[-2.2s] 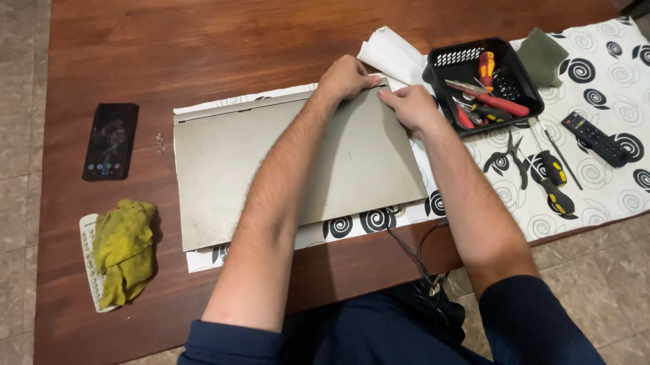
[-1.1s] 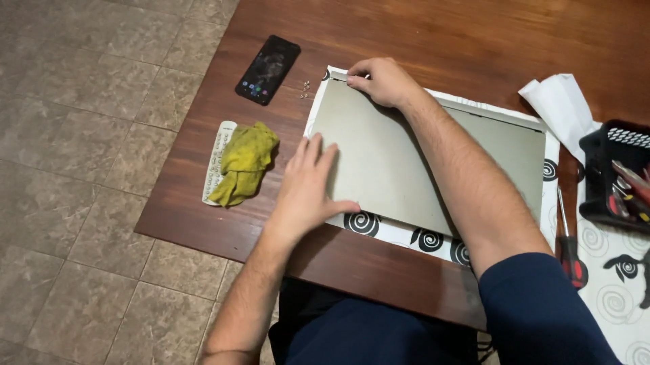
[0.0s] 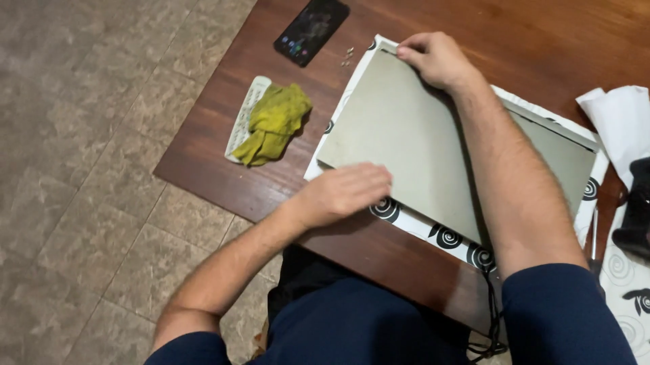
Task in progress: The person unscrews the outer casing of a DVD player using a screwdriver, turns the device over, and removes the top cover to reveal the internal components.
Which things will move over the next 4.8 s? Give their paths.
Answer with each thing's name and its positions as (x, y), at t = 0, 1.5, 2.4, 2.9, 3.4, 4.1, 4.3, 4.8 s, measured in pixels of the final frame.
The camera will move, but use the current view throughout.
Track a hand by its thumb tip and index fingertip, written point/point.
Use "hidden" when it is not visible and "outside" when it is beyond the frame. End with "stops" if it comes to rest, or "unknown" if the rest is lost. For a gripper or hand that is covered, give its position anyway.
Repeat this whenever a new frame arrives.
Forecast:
left hand: (372, 193)/(382, 185) (327, 163)/(324, 143) (366, 98)/(350, 109) (369, 102)/(345, 95) (375, 91)/(346, 96) (377, 98)/(348, 91) (373, 97)/(344, 89) (371, 98)/(335, 84)
right hand: (397, 53)/(396, 54) (399, 49)/(398, 53) (396, 49)/(396, 52) (385, 39)/(395, 61) (389, 33)/(397, 55) (382, 41)/(391, 58) stops

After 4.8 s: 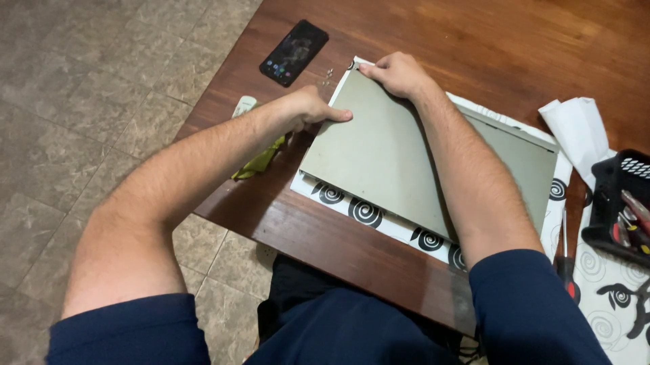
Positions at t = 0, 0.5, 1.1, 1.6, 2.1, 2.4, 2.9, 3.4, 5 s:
silver DVD player: (425, 159) (435, 167) (435, 165) (435, 166) (451, 146) (476, 94) (471, 70) (479, 72) (491, 91)
grey metal DVD player cover: (425, 161) (435, 169) (435, 167) (435, 166) (451, 139) hidden hidden hidden hidden
left hand: (354, 117)/(320, 105) (355, 123)/(331, 125) (352, 120)/(324, 119) (347, 117)/(316, 125) (338, 139)/(339, 97) (365, 71)/(351, 32) (304, 33)/(345, 22) (360, 54)/(355, 29) (345, 32)/(356, 25)
right hand: (359, 65)/(369, 80) (412, 209)/(428, 168) (396, 222)/(407, 181) (404, 215)/(414, 182) (431, 183)/(436, 160) (500, 65)/(504, 70) outside/(557, 23) outside (639, 138)/outside

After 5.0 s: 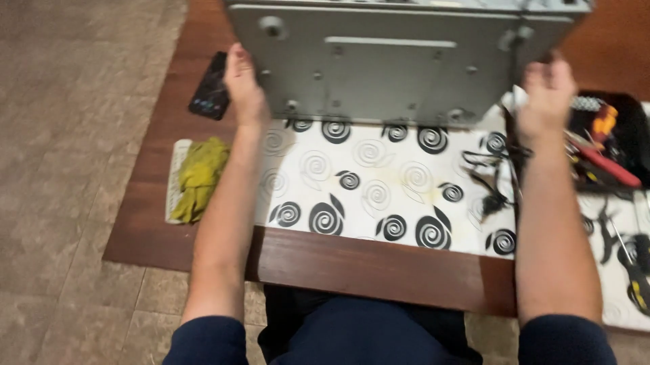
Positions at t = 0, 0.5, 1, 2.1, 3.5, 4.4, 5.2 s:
silver DVD player: (391, 63) (392, 64) (383, 74) (379, 138) (365, 132) (366, 77) (366, 82)
grey metal DVD player cover: hidden hidden hidden (376, 142) (367, 133) (360, 143) (368, 155)
left hand: (238, 52)/(250, 42) (219, 55)/(228, 23) (218, 67)/(232, 37) (353, 193)/(332, 180) (428, 191)/(409, 177) (449, 191)/(434, 177) (259, 139)/(240, 120)
right hand: (533, 63)/(546, 47) (326, 80)/(337, 23) (331, 56)/outside (357, 192)/(351, 175) (435, 194)/(436, 171) (440, 202)/(435, 184) (482, 173)/(498, 155)

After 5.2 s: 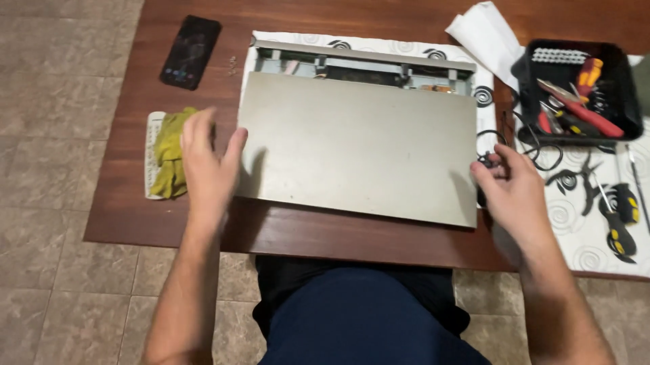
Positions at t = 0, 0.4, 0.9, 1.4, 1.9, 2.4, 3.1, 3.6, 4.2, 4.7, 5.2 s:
silver DVD player: (361, 69) (361, 69) (361, 69) (369, 71) (372, 75) (385, 66) (360, 69) (358, 62) (346, 63) (350, 63) (354, 67)
grey metal DVD player cover: (357, 148) (359, 141) (350, 143) (350, 156) (353, 161) (349, 148) (338, 156) (339, 135) (335, 139) (342, 140) (330, 148)
left hand: (239, 131)/(217, 111) (254, 144)/(237, 147) (246, 120)/(232, 116) (266, 98)/(245, 95) (256, 99)/(246, 99) (324, 226)/(327, 157) (328, 206)/(342, 193) (425, 209)/(435, 195) (416, 213)/(436, 203) (373, 212)/(381, 200) (340, 195)/(355, 182)
right hand: (478, 166)/(495, 147) (453, 184)/(480, 158) (351, 84)/(357, 52) (277, 61)/(281, 55) (275, 55)/(280, 55) (292, 45)/(304, 47) (292, 42)/(303, 45) (414, 48)/(418, 48) (402, 46)/(419, 52) (374, 30)/(376, 16) (325, 26)/(331, 31)

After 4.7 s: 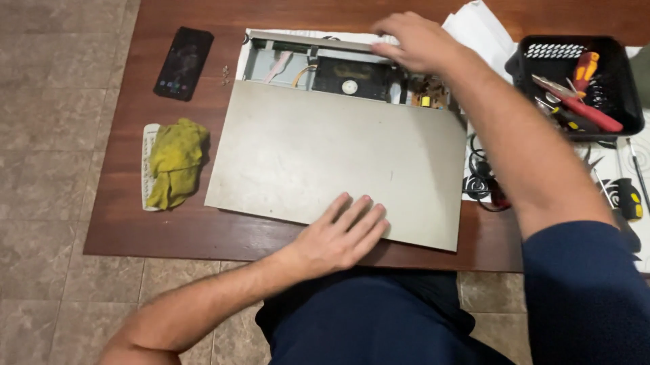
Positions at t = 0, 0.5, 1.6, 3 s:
silver DVD player: (347, 77) (350, 80) (345, 92) (350, 93)
grey metal DVD player cover: (340, 162) (329, 168) (318, 203) (330, 211)
left hand: (374, 235)/(383, 223) (340, 217)/(355, 203) (328, 254)/(341, 240) (230, 164)/(209, 163)
right hand: (370, 46)/(372, 30) (320, 44)/(327, 47) (326, 33)/(334, 34) (312, 24)/(329, 27)

